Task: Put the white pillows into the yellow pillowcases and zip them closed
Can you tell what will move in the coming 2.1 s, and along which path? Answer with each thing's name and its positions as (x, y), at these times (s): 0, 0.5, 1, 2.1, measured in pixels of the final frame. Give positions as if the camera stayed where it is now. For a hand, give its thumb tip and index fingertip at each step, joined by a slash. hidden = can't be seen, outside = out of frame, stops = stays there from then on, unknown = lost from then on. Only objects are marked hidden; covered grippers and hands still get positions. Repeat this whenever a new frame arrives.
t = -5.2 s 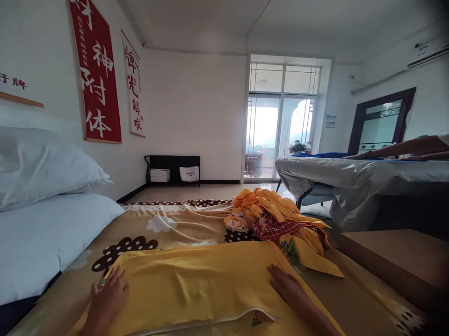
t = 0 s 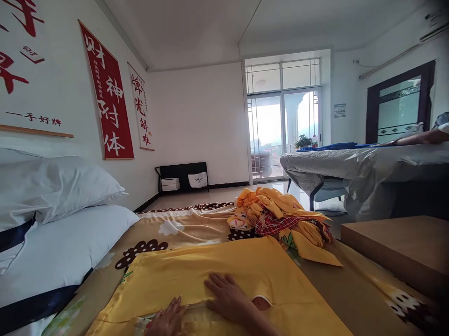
yellow zippered pillowcase: (207, 289) (208, 284) (209, 290) (192, 289)
white pillow with navy stripe: (60, 257) (60, 257) (60, 257) (46, 261)
right hand: (207, 306)/(203, 283) (211, 270)/(208, 265) (191, 298)/(180, 294) (189, 296)/(183, 290)

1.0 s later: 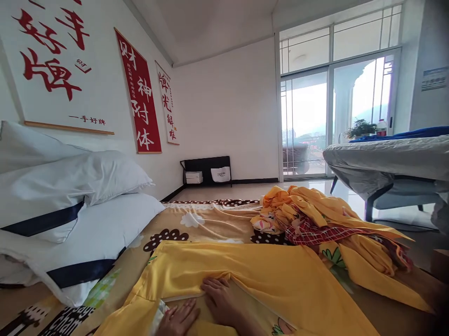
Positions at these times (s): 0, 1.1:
yellow zippered pillowcase: (228, 294) (210, 288)

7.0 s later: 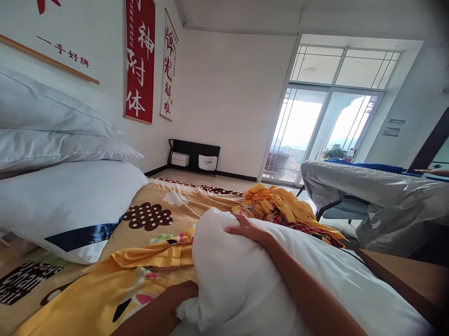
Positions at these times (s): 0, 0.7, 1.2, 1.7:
white pillow with navy stripe: (281, 285) (303, 287) (289, 287) (314, 302)
left hand: (194, 316)/(212, 296) (203, 279)/(198, 238) (191, 335)/(217, 296) (212, 295)/(226, 283)

